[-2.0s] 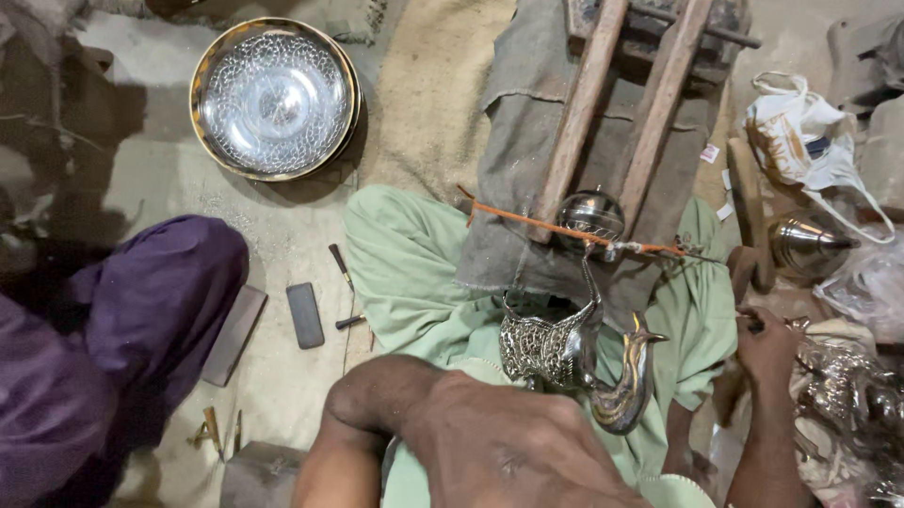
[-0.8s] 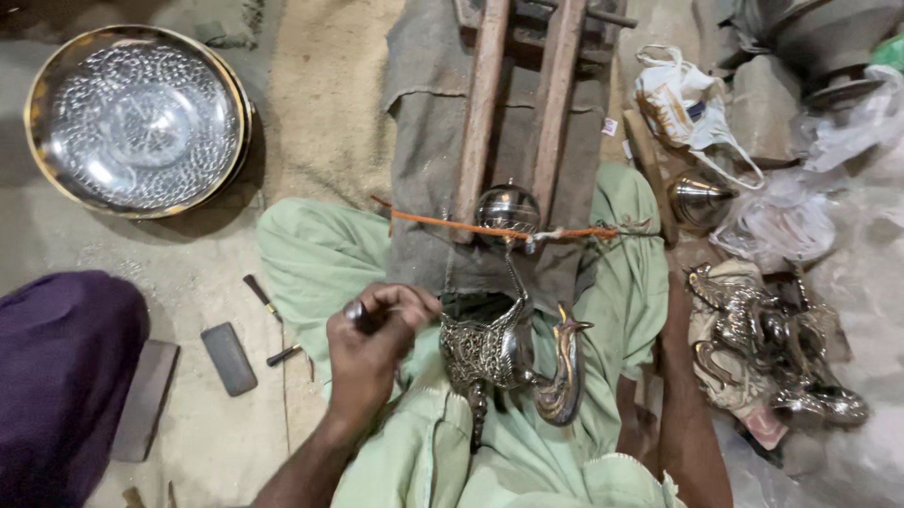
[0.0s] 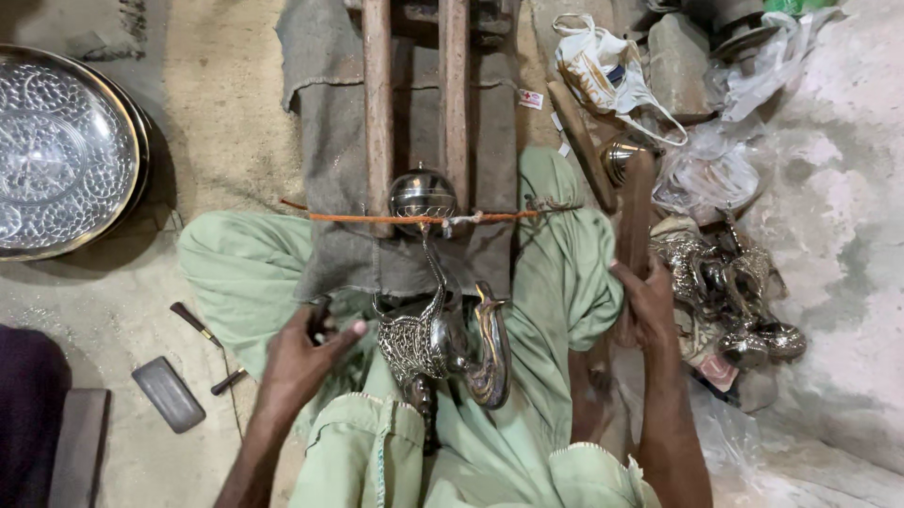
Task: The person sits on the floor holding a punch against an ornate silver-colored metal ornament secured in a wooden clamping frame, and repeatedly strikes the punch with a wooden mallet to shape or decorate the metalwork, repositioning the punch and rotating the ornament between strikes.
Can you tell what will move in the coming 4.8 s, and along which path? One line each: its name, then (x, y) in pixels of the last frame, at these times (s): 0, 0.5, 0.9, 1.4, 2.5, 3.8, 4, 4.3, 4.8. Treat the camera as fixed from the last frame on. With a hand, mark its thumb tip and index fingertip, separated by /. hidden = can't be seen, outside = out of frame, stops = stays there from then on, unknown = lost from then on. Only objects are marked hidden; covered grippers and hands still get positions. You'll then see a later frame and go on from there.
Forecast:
dark metal punch: (318, 316) (380, 218) (326, 214) (395, 154) (430, 185) (436, 183) (438, 181) (440, 184) (434, 190)
wooden mallet stick: (634, 233) (563, 212) (613, 208) (604, 223) (498, 109) (649, 43) (555, 93) (568, 75) (543, 151)
orange cord: (425, 220) (443, 232) stops
left hand: (362, 323)/(332, 315) (387, 241)/(379, 210) (341, 217)/(339, 203) (423, 194)/(402, 130) (410, 208)/(430, 152) (414, 208)/(435, 149) (414, 213)/(437, 152) (415, 211)/(440, 157) (394, 228)/(439, 166)
right hand: (613, 251)/(617, 240) (531, 313)/(529, 252) (590, 242)/(606, 183) (575, 245)/(598, 206) (597, 133)/(574, 98) (587, 142)/(578, 95) (594, 144)/(598, 112) (594, 165)/(608, 135) (598, 183)/(586, 129)

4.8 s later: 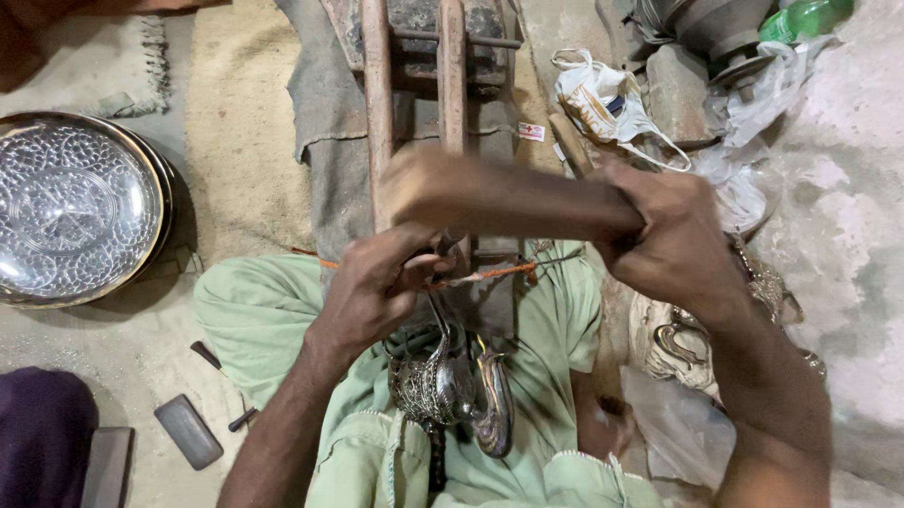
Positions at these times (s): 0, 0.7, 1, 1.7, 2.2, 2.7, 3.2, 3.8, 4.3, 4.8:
dark metal punch: (441, 244) (381, 225) (357, 217) hidden hidden (430, 224) (432, 226) (436, 231) (386, 225) (386, 227)
wooden mallet stick: (544, 205) (530, 206) (549, 214) (477, 183) (491, 176) (532, 157) (533, 110) (545, 158) (555, 126) (486, 94)
left hand: (404, 279)/(445, 224) (403, 275)/(439, 251) (392, 243)/(384, 205) (417, 252)/(413, 201) (419, 250)/(417, 197) (417, 253)/(417, 194) (418, 258)/(425, 201) (408, 266)/(427, 217) (402, 251)/(384, 208) (397, 252)/(377, 205)
right hand: (598, 234)/(584, 185) (604, 232)/(588, 182) (609, 237)/(601, 185) (547, 164)/(541, 148) (575, 173)/(558, 148) (590, 171)/(588, 148) (600, 185)/(582, 153) (626, 194)/(587, 145) (592, 175)/(602, 111) (555, 101)/(537, 53)

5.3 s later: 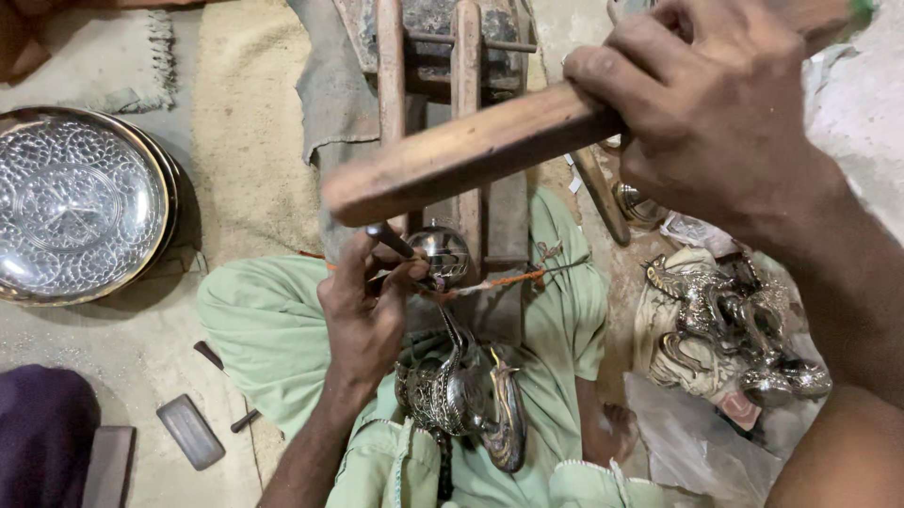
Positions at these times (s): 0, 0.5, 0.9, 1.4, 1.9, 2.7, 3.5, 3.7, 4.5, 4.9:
dark metal punch: (395, 244) (393, 243) (401, 248) (439, 239) (481, 230) (471, 235) (476, 240) (476, 241) (486, 238) (497, 240)
wooden mallet stick: (586, 110) (560, 113) (615, 121) (593, 184) (605, 225) (621, 217) (613, 241) (609, 242) (596, 258) (608, 243)
left hand: (397, 269)/(386, 223) (402, 265)/(392, 227) (402, 267)/(387, 221) (399, 274)/(407, 248) (447, 268)/(489, 211) (422, 275)/(482, 219) (434, 271)/(483, 231) (437, 266)/(488, 230) (451, 247)/(497, 219) (462, 258)/(498, 227)
right hand: (587, 105)/(575, 66) (598, 109)/(589, 62) (609, 108)/(597, 78) (612, 164)/(618, 137) (588, 289)/(624, 240) (629, 265)/(654, 220) (635, 280)/(662, 233) (627, 285)/(658, 237) (610, 292)/(636, 260) (611, 278)/(641, 243)

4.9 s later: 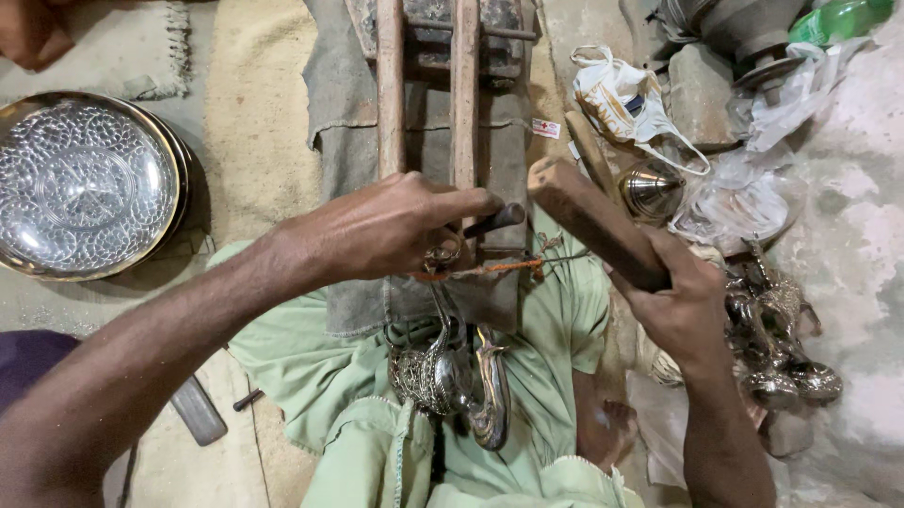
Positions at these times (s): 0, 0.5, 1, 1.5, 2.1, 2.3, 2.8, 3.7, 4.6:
dark metal punch: (492, 223) (449, 211) (423, 204) (426, 204) (427, 207) (427, 207) (431, 204) (379, 219) (388, 216)
wooden mallet stick: (607, 233) (711, 135) (657, 83) (639, 150) (643, 161) (644, 163) (628, 169) (537, 84) (516, 50)
left hand: (455, 240)/(493, 211) (423, 234)/(460, 194) (416, 235)/(424, 181) (415, 235)/(428, 183) (417, 239)/(430, 187) (416, 238)/(428, 188) (417, 234)/(437, 188) (411, 237)/(372, 201) (415, 244)/(383, 205)
right hand: (610, 268)/(640, 233) (631, 198)/(672, 147) (638, 160)/(644, 117) (661, 154)/(656, 109) (671, 160)/(659, 124) (683, 158)/(669, 136) (687, 162)/(670, 129) (571, 69)/(520, 39) (596, 40)/outside

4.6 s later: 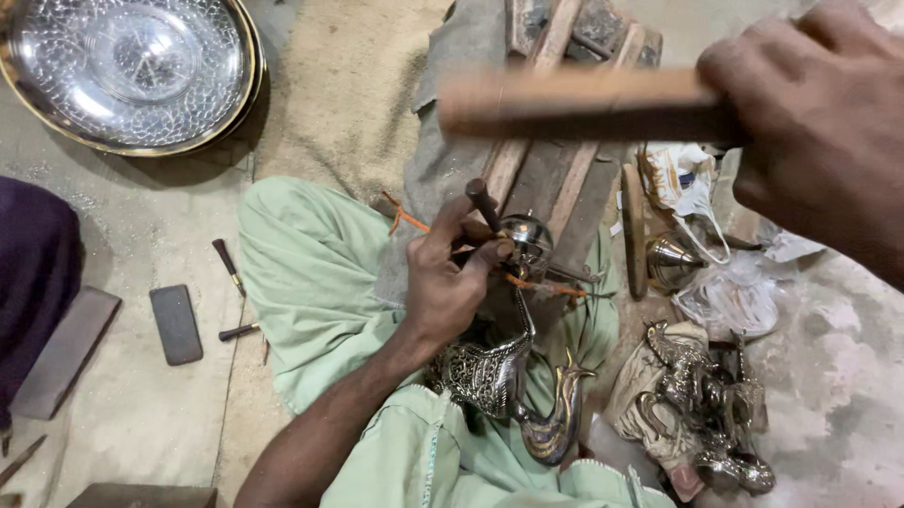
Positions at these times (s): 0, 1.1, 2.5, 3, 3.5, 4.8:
dark metal punch: (486, 209) (487, 220) (485, 226) (491, 209) (497, 191) (537, 209)
wooden mallet stick: (685, 107) (708, 121) (720, 181) (717, 239) (710, 283) (745, 194)
left hand: (501, 244)/(486, 197) (496, 242)/(487, 200) (485, 247)/(489, 220) (471, 253)/(494, 228) (500, 227)/(512, 174) (506, 231)/(541, 186)
right hand: (763, 128)/(738, 74) (739, 125)/(725, 77) (751, 199)/(752, 141) (758, 273)/(760, 210) (710, 318)/(764, 276) (786, 222)/(793, 170)

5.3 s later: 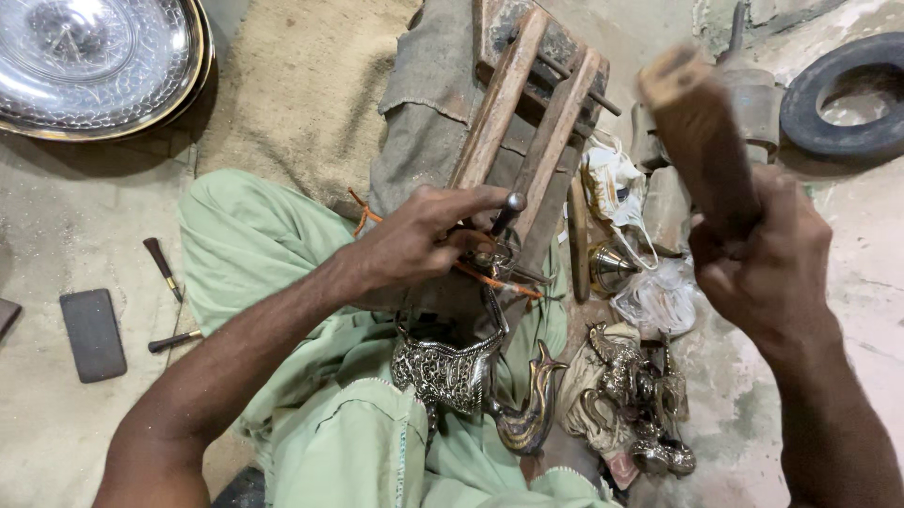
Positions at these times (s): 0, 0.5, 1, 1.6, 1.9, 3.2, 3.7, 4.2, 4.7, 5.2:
dark metal punch: (506, 217) (503, 222) (505, 223) (507, 220) (418, 134) (339, 382) (316, 375) (302, 262) (467, 256) (537, 336)
wooden mallet stick: (713, 158) (680, 219) (694, 231) (684, 242) (666, 261) (613, 357) (530, 341) (529, 337) (583, 313) (546, 309)
silver animal ornament with ball base: (460, 363) (460, 363) (460, 363) (460, 363) (460, 363) (440, 379) (400, 350) (406, 333) (435, 335) (465, 365)
left hand: (473, 237)/(520, 199) (475, 240)/(521, 200) (485, 243)/(525, 205) (483, 239)/(534, 203) (441, 169)/(432, 121) (342, 429)/(360, 373) (305, 428)/(325, 368) (318, 303)/(308, 255) (476, 272)/(480, 244) (535, 310)/(561, 294)
right hand: (718, 221)/(719, 192) (726, 223)/(741, 195) (728, 248)/(733, 215) (718, 264)/(722, 226) (664, 297)/(679, 264) (543, 400)/(564, 368) (483, 361)/(488, 343) (496, 349)/(511, 329) (549, 360)/(591, 333) (509, 355)/(542, 326)

